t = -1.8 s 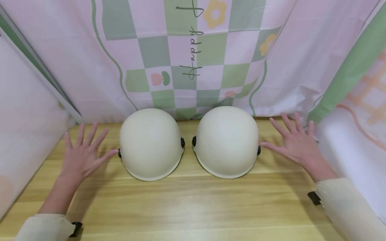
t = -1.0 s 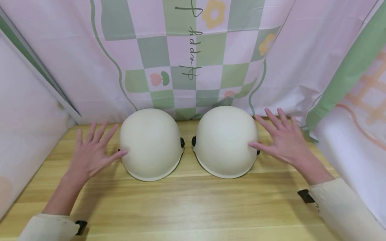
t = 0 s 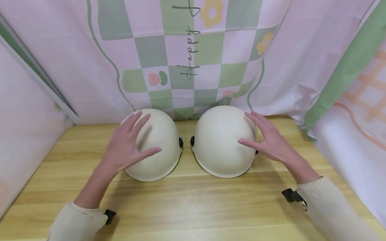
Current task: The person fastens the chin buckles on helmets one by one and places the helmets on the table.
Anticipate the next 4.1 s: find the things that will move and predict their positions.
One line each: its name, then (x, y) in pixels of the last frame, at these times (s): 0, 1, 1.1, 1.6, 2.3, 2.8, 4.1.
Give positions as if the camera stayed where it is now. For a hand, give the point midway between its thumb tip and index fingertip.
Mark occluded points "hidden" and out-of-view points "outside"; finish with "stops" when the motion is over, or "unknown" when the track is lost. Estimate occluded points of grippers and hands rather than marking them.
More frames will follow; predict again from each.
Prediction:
left hand: (163, 131) (208, 130) (209, 131) (217, 129) (216, 129) (213, 130) (212, 131)

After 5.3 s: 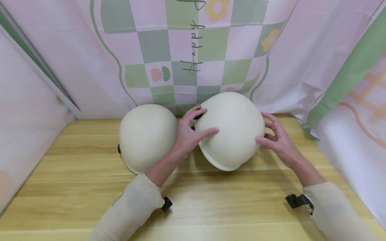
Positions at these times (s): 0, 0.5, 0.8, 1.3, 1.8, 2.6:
left hand: (220, 119) (223, 115) (222, 113) (220, 113) (218, 110) (224, 107)
right hand: (266, 125) (267, 123) (268, 123) (268, 123) (262, 122) (245, 116)

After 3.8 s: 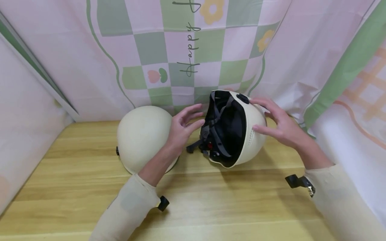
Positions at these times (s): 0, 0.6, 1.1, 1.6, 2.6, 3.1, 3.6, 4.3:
left hand: (210, 113) (205, 115) (204, 120) (206, 121) (211, 122) (208, 119) (206, 118) (211, 125)
right hand: (259, 113) (273, 109) (274, 118) (272, 126) (265, 124) (266, 124) (265, 124) (248, 129)

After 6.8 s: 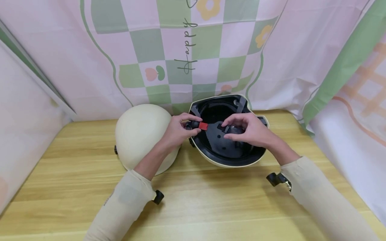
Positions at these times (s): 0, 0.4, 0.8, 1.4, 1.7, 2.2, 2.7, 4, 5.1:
right hand: (232, 131) (232, 126) (232, 125) (234, 122) (231, 123) (231, 123) (230, 124) (226, 125) (236, 125)

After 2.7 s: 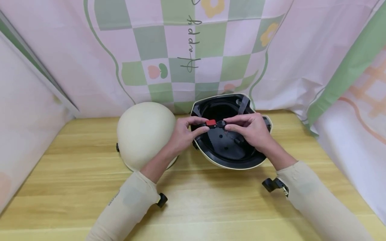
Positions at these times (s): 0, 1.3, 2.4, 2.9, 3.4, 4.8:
cream helmet with black lining: (230, 131) (230, 130) (229, 129) (228, 129) (231, 133) (237, 139)
left hand: (217, 125) (217, 126) (209, 119) (204, 115) (204, 115) (206, 126)
right hand: (233, 123) (229, 125) (239, 125) (267, 109) (267, 112) (280, 118)

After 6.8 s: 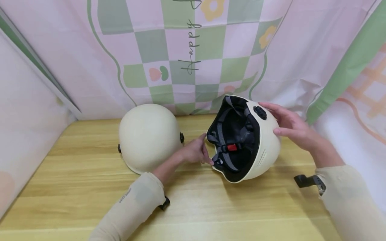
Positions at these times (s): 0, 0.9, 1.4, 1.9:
left hand: (216, 146) (231, 123) (255, 107) (257, 111)

